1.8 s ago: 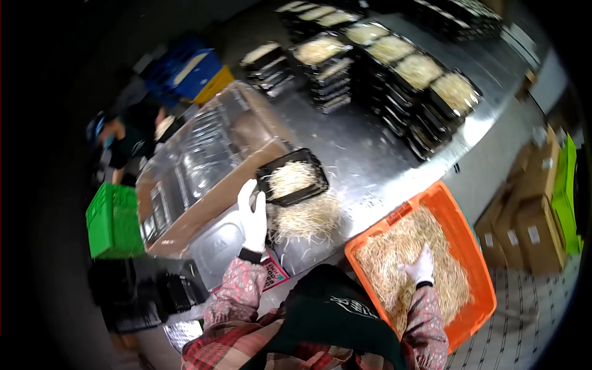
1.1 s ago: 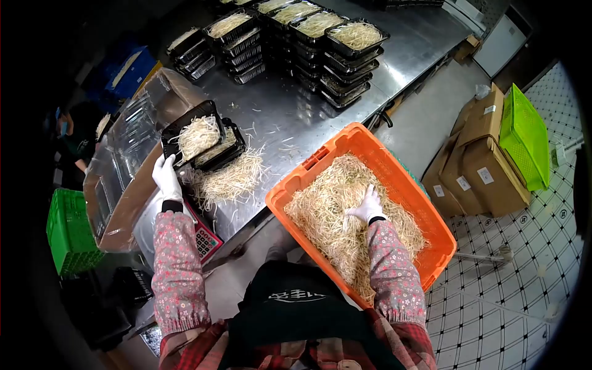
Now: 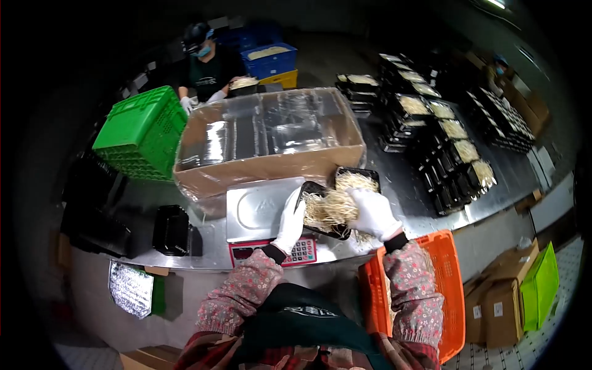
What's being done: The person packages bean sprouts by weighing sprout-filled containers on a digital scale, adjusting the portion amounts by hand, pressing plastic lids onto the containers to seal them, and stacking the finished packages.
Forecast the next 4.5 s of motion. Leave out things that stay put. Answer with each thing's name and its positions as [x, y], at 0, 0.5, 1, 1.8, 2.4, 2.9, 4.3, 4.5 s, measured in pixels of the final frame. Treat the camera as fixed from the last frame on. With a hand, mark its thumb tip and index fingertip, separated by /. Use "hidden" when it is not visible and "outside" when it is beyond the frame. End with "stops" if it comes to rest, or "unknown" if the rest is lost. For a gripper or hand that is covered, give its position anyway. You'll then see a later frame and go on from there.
black tray of bean sprouts: [323, 214] [274, 194] [275, 196] [272, 196] [276, 193] [281, 192] [277, 196] [275, 195]
left hand: [302, 203]/[300, 190] [262, 197]/[255, 179] [251, 191]/[249, 180] [264, 196]/[263, 184] [262, 199]/[252, 181] [286, 205]/[281, 175] [276, 197]/[274, 183] [259, 194]/[254, 179]
right hand: [352, 218]/[351, 194] [266, 206]/[264, 189] [314, 170]/[311, 155] [281, 208]/[274, 182] [337, 170]/[335, 163] [294, 204]/[292, 171] [299, 194]/[303, 191] [310, 178]/[311, 177]

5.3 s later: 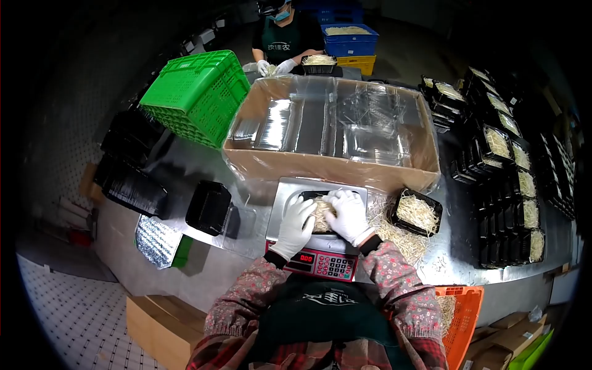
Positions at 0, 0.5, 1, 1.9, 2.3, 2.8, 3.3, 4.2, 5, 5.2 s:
black tray of bean sprouts: [322, 215] [333, 212] [339, 213] [332, 213] stops
clear plastic lid: hidden hidden hidden hidden [379, 145] [374, 144] [317, 180] [324, 195] [329, 211] [328, 211]
left hand: [310, 217]/[313, 203] [330, 231]/[321, 195] [341, 221]/[344, 195] [333, 227]/[322, 193] [341, 224]/[334, 200] [318, 209]/[311, 189] [279, 180]/[278, 166] [269, 206]/[262, 188] [300, 195]/[299, 191] [302, 197]/[302, 194]
right hand: [325, 214]/[324, 200] [375, 204]/[376, 191] [360, 222]/[363, 201] [346, 198]/[345, 191] [334, 199]/[339, 188] [391, 141]/[391, 137] [357, 200]/[355, 185] [368, 198]/[369, 176] [353, 195]/[353, 190] [353, 194]/[350, 193]

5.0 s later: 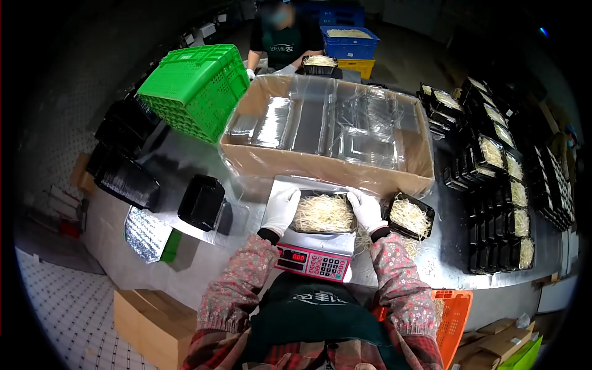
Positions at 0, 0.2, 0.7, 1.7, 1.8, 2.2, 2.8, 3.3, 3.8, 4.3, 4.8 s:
left hand: [296, 194]/[295, 190] [297, 196]/[297, 192] [299, 197]/[301, 194] [298, 203]/[297, 201] [298, 202]/[298, 201] [300, 203]/[299, 202] [300, 203]/[299, 201] [304, 198]/[305, 193] [315, 185]/[306, 195] [310, 187]/[304, 192] [312, 192]/[304, 194]
right hand: [348, 196]/[348, 191] [348, 195]/[345, 194] [349, 195]/[345, 196] [333, 178]/[343, 188] [332, 176]/[342, 186] [334, 181]/[343, 192] [331, 182]/[343, 191] [334, 183]/[342, 194] [336, 184]/[341, 194] [347, 177]/[345, 195] [338, 184]/[341, 194]

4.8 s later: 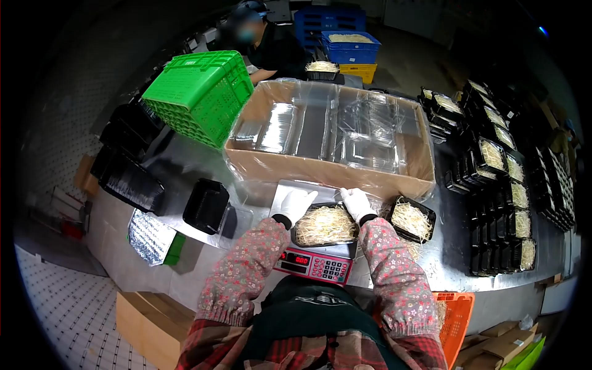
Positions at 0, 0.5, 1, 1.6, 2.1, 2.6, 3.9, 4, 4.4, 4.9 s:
black tray of bean sprouts: [325, 225] [302, 203] [304, 220] [306, 223] [307, 228] [310, 224] stops
clear plastic lid: [325, 223] [303, 202] [304, 218] [306, 221] [306, 226] [310, 221] [238, 218] [238, 216] [228, 219] [228, 219]
clear plastic lid: hidden hidden hidden hidden hidden [368, 155] [363, 151] [367, 151] [300, 192] [311, 220]
left hand: [315, 196]/[307, 198] [296, 228]/[298, 232] [276, 198]/[280, 197] [289, 186]/[287, 195] [293, 187]/[289, 197] [292, 189]/[291, 196] [251, 234]/[240, 219] [251, 227]/[240, 212] [265, 181]/[270, 171] [284, 208]/[283, 197]
right hand: [340, 188]/[344, 198] [337, 218]/[336, 222] [338, 187]/[340, 187] [312, 187]/[322, 195] [314, 195]/[321, 206] [321, 184]/[324, 201] [368, 168]/[369, 162] [374, 160]/[375, 154] [323, 223]/[321, 212] [337, 204]/[335, 197]

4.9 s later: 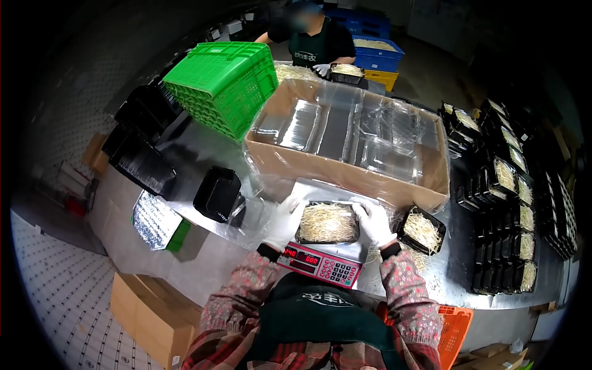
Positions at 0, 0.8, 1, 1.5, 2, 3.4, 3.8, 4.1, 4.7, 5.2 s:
left hand: [302, 205]/[302, 194] [303, 205]/[305, 202] [303, 205]/[304, 201] [304, 206]/[305, 204] [305, 206]/[306, 201] [303, 209]/[303, 210] [294, 225]/[295, 224] [307, 241]/[305, 238] [337, 200]/[337, 193] [324, 187]/[321, 186]
right hand: [355, 207]/[354, 201] [350, 204]/[350, 206] [351, 202]/[351, 205] [336, 191]/[345, 199] [336, 191]/[342, 199] [336, 190]/[343, 200] [375, 197]/[371, 203] [344, 229]/[347, 224] [348, 181]/[355, 190] [339, 185]/[349, 198]

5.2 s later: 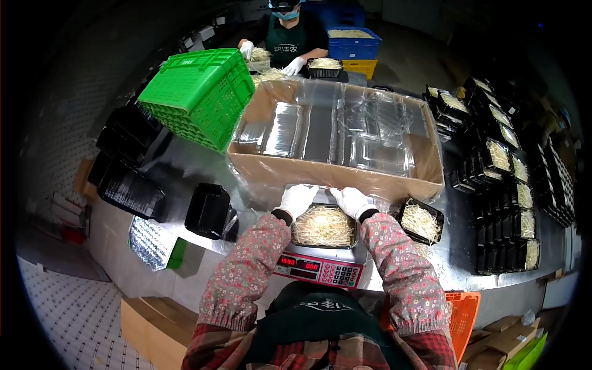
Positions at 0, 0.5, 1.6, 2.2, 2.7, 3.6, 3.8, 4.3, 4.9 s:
clear plastic lid: [324, 225] [325, 226] [321, 217] [235, 227] [233, 236] [241, 230] [239, 231] [226, 230] [244, 231]
clear plastic lid: hidden hidden [380, 155] [372, 153] [283, 184] [390, 144] [400, 136] hidden hidden
left hand: [314, 191]/[312, 191] [308, 193]/[305, 193] [305, 202]/[303, 200] [227, 219]/[221, 213] [268, 193]/[272, 179] [239, 229]/[222, 224] [240, 224]/[232, 214] [220, 214]/[215, 207] [238, 237]/[217, 233]
right hand: [330, 189]/[341, 200] [337, 192]/[345, 199] [350, 199]/[344, 201] [375, 166]/[374, 155] [303, 220]/[293, 211] [389, 157]/[412, 146] [411, 140]/[424, 127] [352, 181]/[341, 172] [406, 155]/[424, 146]

